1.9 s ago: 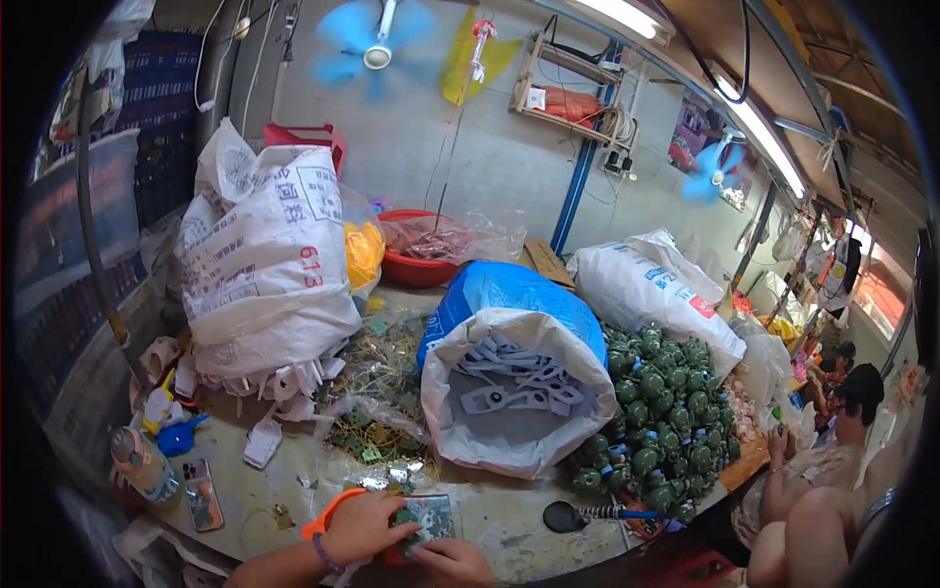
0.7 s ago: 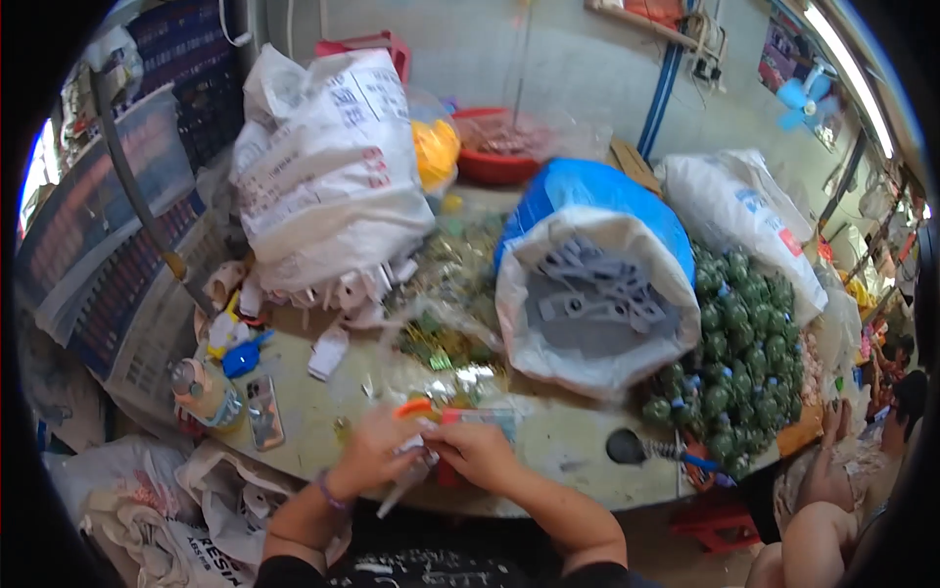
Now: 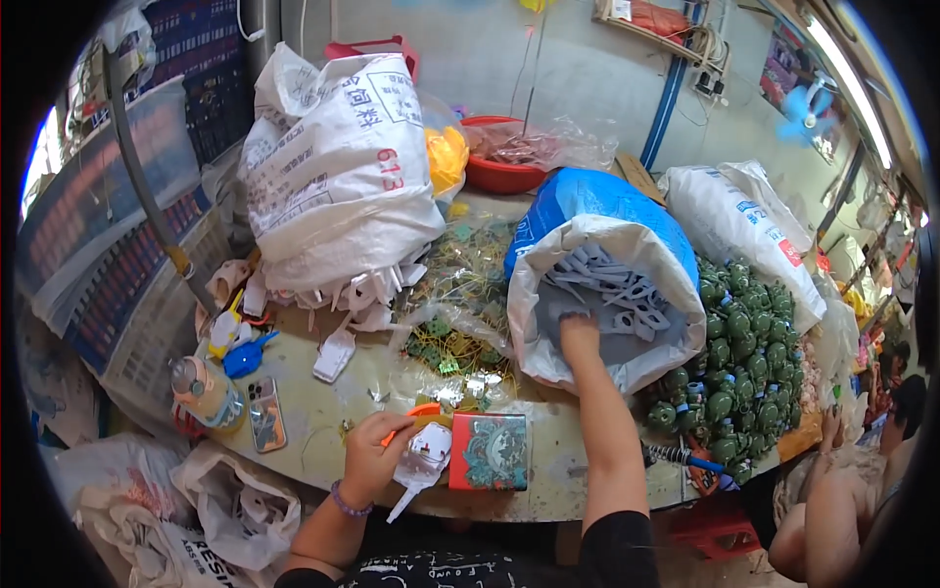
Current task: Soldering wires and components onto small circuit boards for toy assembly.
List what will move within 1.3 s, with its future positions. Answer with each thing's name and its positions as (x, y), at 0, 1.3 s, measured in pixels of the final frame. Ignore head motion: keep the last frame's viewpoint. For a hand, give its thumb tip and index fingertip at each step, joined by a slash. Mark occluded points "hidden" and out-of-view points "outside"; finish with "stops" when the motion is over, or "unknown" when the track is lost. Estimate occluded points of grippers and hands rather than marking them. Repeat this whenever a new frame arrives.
left hand: (415, 433)/(413, 424) (440, 434)/(440, 427)
right hand: (568, 329)/(566, 321) (455, 435)/(453, 422)

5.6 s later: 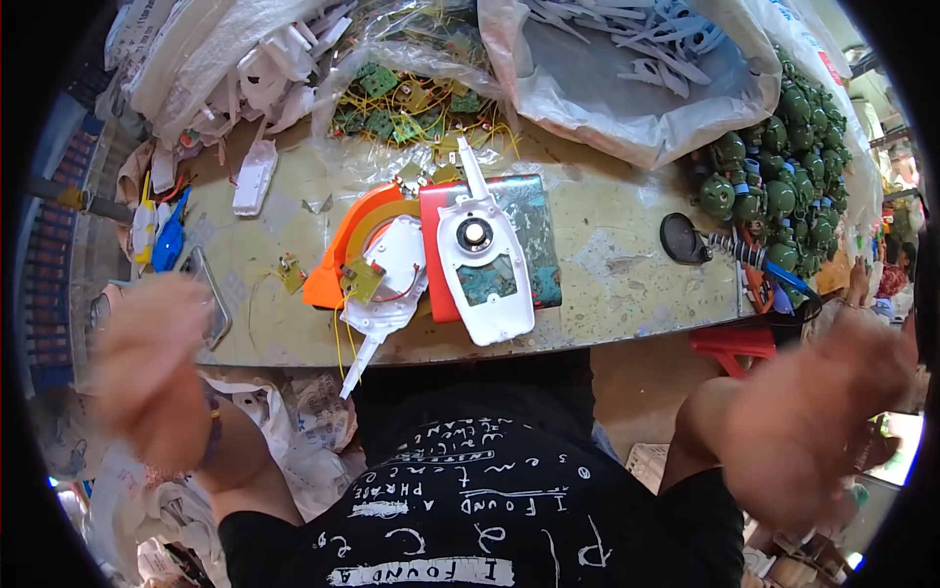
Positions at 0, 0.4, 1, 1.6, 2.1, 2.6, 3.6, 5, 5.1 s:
blue-handled soldering iron: (761, 262) (761, 262) (761, 262) (761, 262) (761, 262) (761, 266) (627, 374) (645, 353) (648, 352)
left hand: (185, 398)/(187, 352) (342, 347)/(354, 329) (363, 344)/(378, 332) (435, 290)/(437, 272) (446, 289)/(446, 279) (435, 288)/(432, 281) (454, 285)/(451, 285) stops
right hand: (790, 465)/(800, 366) (530, 361)/(499, 340) (528, 361)/(519, 334) (505, 368)/(481, 354) (501, 372)/(481, 356) (768, 276)/(767, 272) (624, 413)/(630, 383) (649, 396)/(657, 363) (652, 396)/(657, 361)

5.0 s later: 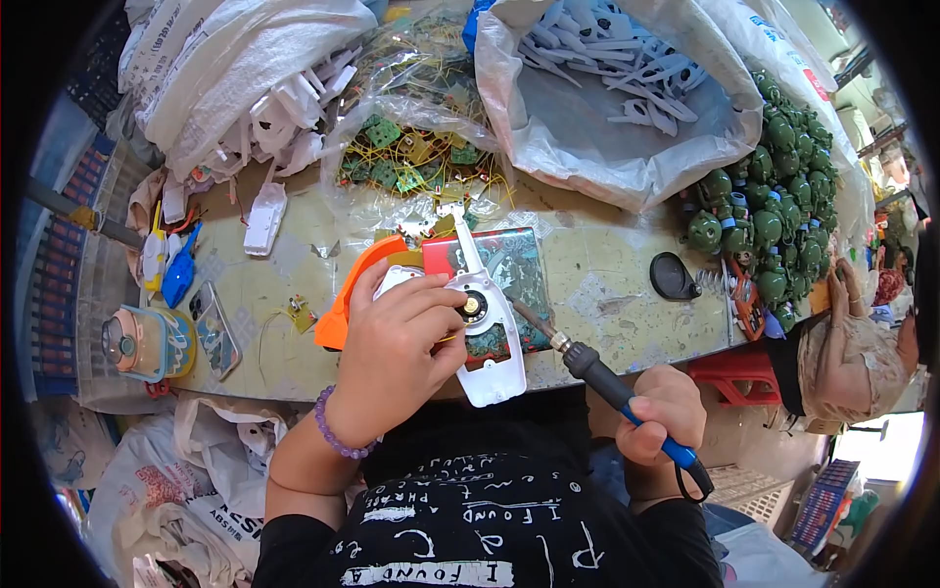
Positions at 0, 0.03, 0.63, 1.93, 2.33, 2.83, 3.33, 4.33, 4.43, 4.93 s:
blue-handled soldering iron: (617, 392) (619, 391) (644, 369) (597, 387) (592, 384) (696, 323) (804, 330) (748, 287) stops
white toy front shell with speaker: (482, 328) (482, 328) (482, 328) (482, 328) (482, 328) (482, 328) (482, 328) (482, 328) (483, 319) (441, 330)
white toy back shell with antenna: (398, 282) (398, 282) (398, 282) (398, 282) (398, 282) (398, 282) (398, 282) (398, 282) (398, 282) (376, 335)
left hand: (454, 333)/(449, 331) (453, 333)/(449, 329) (411, 382)/(404, 365) (455, 325)/(453, 324) (457, 326)/(451, 326) (462, 323)/(456, 324) (450, 321)/(447, 317) (332, 394)/(344, 406) (350, 396)/(371, 405) (411, 356)/(434, 385)
right hand: (627, 430)/(635, 400) (631, 430)/(636, 398) (681, 408)/(673, 377) (591, 427)/(607, 402) (581, 426)/(598, 401) (746, 368)/(727, 346) (839, 324)/(820, 328) (501, 275)/(502, 241) (464, 257)/(473, 208) (369, 293)/(353, 267)

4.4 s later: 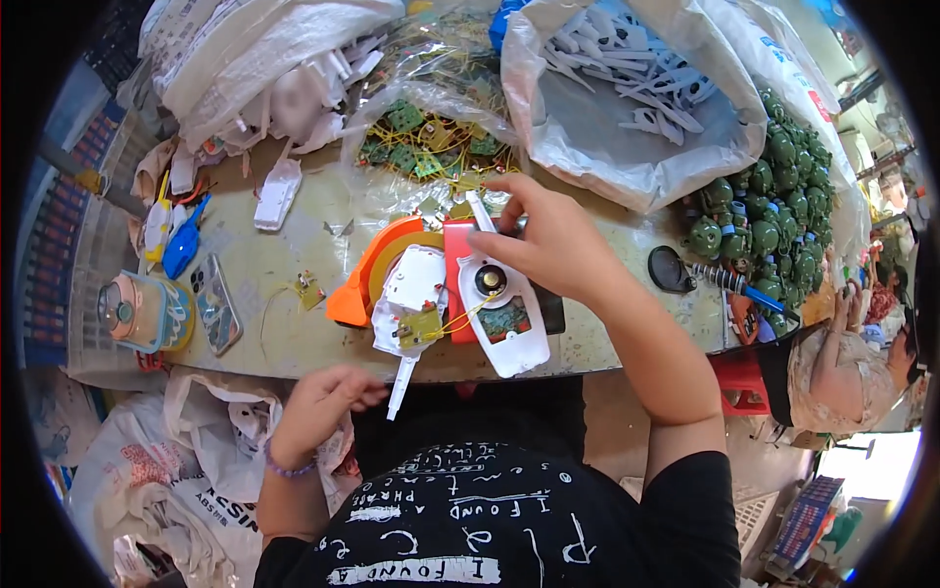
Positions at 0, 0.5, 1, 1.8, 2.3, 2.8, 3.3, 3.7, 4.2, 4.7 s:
white toy front shell with speaker: (499, 303) (458, 312) (421, 320) (417, 294) (215, 440) hidden hidden hidden hidden hidden
white toy back shell with antenna: (411, 298) (393, 313) (370, 306) (357, 309) (215, 445) hidden hidden hidden hidden hidden
white toy back shell with antenna: (278, 193) (278, 193) (278, 193) (278, 193) (278, 193) (278, 193) (280, 192) (438, 299) (422, 277) (443, 291)
left hand: (357, 376)/(375, 388) (421, 339)/(442, 369) (404, 346)/(449, 349) (425, 351)/(436, 371) (228, 432)/(245, 429) (270, 319)/(248, 295) (293, 208)/(281, 201) (423, 339)/(443, 289) (387, 334)/(418, 323) (416, 227)/(426, 201)
right hand: (483, 243)/(493, 198) (392, 269)/(377, 243) (429, 413)/(413, 390) (428, 426)/(450, 404) (512, 444)/(521, 425) (520, 418)/(535, 414) (542, 404)/(558, 407) (565, 229)/(567, 224) (449, 200)/(458, 176) (505, 158)/(489, 132)

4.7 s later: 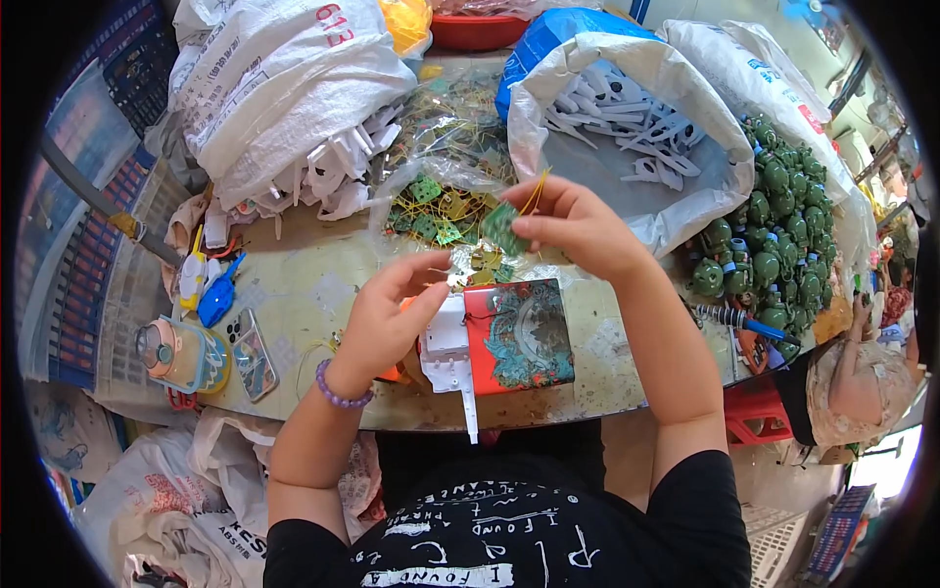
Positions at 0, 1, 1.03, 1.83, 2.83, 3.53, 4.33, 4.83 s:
blue-handled soldering iron: (750, 323) (750, 323) (750, 323) (750, 323) (764, 419) (566, 442) (564, 440) (643, 410)
small circuit board with yellow wires: (505, 229) (514, 332) stops
left hand: (439, 292)/(447, 268) (472, 327)/(470, 319) (473, 328)/(472, 320) (484, 357)/(485, 347) (484, 353)/(482, 346) (481, 360)/(478, 354) (480, 357)/(478, 354) (453, 367)/(461, 344)
right hand: (513, 228)/(499, 203) (504, 319)/(500, 303) (499, 316)/(498, 299) (532, 347)/(522, 319) (769, 413)/(772, 411) (554, 475)/(569, 461) (553, 478)/(566, 462) (660, 446)/(658, 425)

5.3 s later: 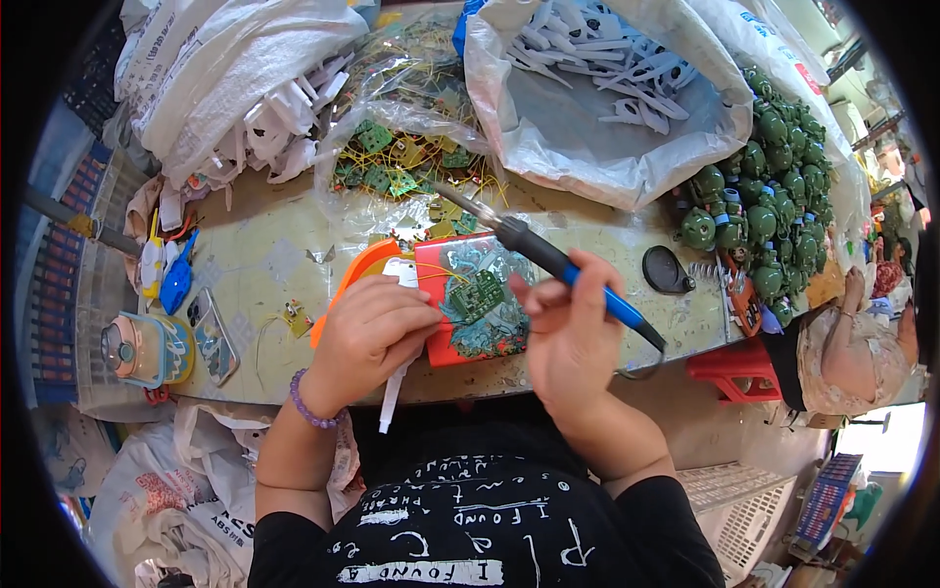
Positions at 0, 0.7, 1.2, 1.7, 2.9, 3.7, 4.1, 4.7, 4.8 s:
blue-handled soldering iron: (555, 262) (594, 311) (617, 342) (569, 408) (603, 396) (565, 412) (569, 414) (812, 331) (802, 315)
left hand: (429, 333)/(433, 321) (450, 342)/(454, 325) (443, 341)/(444, 326) (442, 338)/(447, 329) (442, 341)/(449, 330) (445, 339)/(451, 330) (445, 338)/(452, 329) (436, 330)/(441, 326) (437, 328)/(442, 324)

